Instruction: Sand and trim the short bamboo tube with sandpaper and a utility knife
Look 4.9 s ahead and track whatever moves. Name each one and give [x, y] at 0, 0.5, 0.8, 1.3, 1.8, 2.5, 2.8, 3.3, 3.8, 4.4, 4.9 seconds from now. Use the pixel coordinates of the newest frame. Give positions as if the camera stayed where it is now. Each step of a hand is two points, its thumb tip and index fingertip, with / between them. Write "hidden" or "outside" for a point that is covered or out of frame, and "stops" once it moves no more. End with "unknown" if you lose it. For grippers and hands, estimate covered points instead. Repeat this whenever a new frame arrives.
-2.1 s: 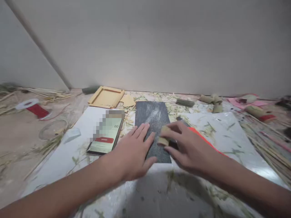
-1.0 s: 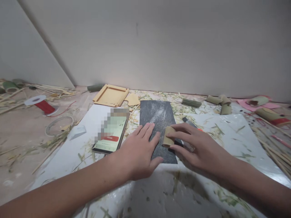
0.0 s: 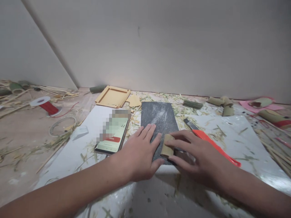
short pale bamboo tube: [168, 146] [171, 132] [170, 136] [173, 129] [173, 128] [169, 141] [173, 138] [167, 145] [167, 136] [167, 128] [168, 130]
left hand: [167, 160]/[161, 135] [166, 159]/[161, 134] [166, 159]/[162, 134] [166, 160]/[161, 135] [167, 160]/[162, 135] [167, 163]/[162, 136] [138, 190]/[132, 191] [149, 181]/[148, 165] [155, 173]/[158, 159] [156, 177]/[158, 158] [155, 161]/[159, 149]
right hand: [173, 152]/[164, 145] [174, 142]/[168, 132] [175, 146]/[170, 141] [176, 145]/[172, 141] [175, 146]/[172, 142] [177, 151]/[171, 148] [177, 148]/[172, 145] [174, 156]/[164, 145] [171, 146]/[165, 139] [172, 135]/[166, 130] [170, 140]/[166, 135]

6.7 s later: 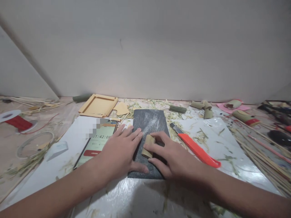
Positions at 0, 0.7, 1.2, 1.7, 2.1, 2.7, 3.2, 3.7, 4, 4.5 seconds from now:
short pale bamboo tube: [148, 147] [150, 144] [154, 133] [148, 147] [154, 132] [156, 131] [160, 132] [155, 141] [153, 146] [152, 147]
left hand: [150, 172]/[143, 132] [151, 173]/[144, 134] [152, 173]/[144, 134] [152, 174]/[144, 135] [153, 173]/[144, 134] [152, 172]/[145, 133] [150, 175]/[147, 133] [149, 176]/[147, 134] [149, 177]/[146, 135] [148, 178]/[146, 135]
right hand: [154, 153]/[146, 148] [156, 151]/[146, 140] [156, 146]/[148, 138] [151, 153]/[148, 151] [155, 146]/[156, 147] [157, 146]/[158, 145] [161, 142]/[162, 143] [157, 152]/[156, 149] [157, 155]/[157, 153] [155, 154]/[157, 153]

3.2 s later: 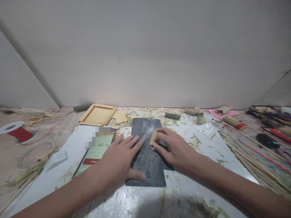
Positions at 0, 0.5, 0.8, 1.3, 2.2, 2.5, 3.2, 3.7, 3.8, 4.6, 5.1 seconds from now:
short pale bamboo tube: [155, 139] [150, 149] [149, 153] [148, 155] [148, 154] [145, 160] [155, 136] [161, 140] [160, 138] [156, 139] [153, 138]
left hand: [147, 183]/[143, 141] [146, 184]/[143, 142] [146, 185]/[143, 143] [145, 186]/[142, 143] [145, 186]/[144, 144] [145, 187]/[144, 144] [159, 147]/[152, 123] [163, 148]/[163, 137] [161, 144]/[160, 133] [155, 157]/[152, 135] [147, 181]/[146, 138]
right hand: [156, 149]/[157, 150] [152, 159]/[151, 157] [152, 162]/[153, 161] [151, 162]/[152, 160] [151, 160]/[146, 157] [152, 161]/[148, 159] [163, 129]/[154, 134] [165, 127]/[163, 140] [166, 126]/[162, 138] [155, 146]/[155, 137] [153, 154]/[148, 148]

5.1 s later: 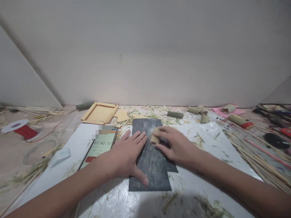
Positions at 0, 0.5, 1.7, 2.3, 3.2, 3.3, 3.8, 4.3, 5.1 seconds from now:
short pale bamboo tube: [156, 136] [146, 160] [153, 142] [157, 132] [157, 134] [147, 161] [150, 160] [153, 142] [158, 146]
orange-red utility knife: [191, 151] [191, 151] [191, 151] [191, 151] [191, 151] [191, 151] [191, 151] [190, 147] [191, 145]
right hand: [155, 152]/[150, 147] [151, 163]/[146, 155] [154, 154]/[151, 148] [156, 143]/[158, 143] [156, 148]/[154, 146] [153, 165]/[151, 163] [154, 164]/[152, 162] [154, 154]/[149, 150] [160, 149]/[156, 144]

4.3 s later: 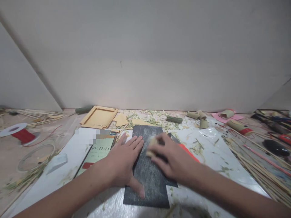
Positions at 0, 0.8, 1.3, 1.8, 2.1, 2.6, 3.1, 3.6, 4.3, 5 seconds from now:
short pale bamboo tube: [152, 148] [157, 151] [155, 153] [152, 152] [148, 155] [155, 137] [148, 159] [146, 165] [153, 141] [154, 140]
orange-red utility knife: [189, 153] [188, 149] [187, 147] stops
right hand: [153, 159]/[148, 155] [159, 155]/[155, 150] [156, 166]/[150, 153] [155, 160]/[149, 155] [153, 163]/[149, 159] [156, 152]/[154, 150] [152, 163]/[148, 159] [152, 167]/[143, 159] [154, 157]/[154, 157] [153, 158]/[147, 152]

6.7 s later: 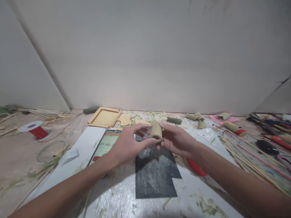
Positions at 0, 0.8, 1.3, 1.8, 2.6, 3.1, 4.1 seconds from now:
short pale bamboo tube: [156, 131] [159, 144] [156, 143] [152, 154] [158, 137] [149, 162] [147, 165]
left hand: [156, 140]/[157, 128] [155, 183]/[150, 140] [157, 182]/[151, 140] [156, 182]/[152, 143] [155, 182]/[151, 140] unknown
right hand: [158, 123]/[153, 128] [157, 148]/[155, 144] [153, 150]/[152, 147] [151, 154]/[150, 151] [153, 146]/[152, 144] [150, 159]/[148, 155] [148, 162]/[147, 158]

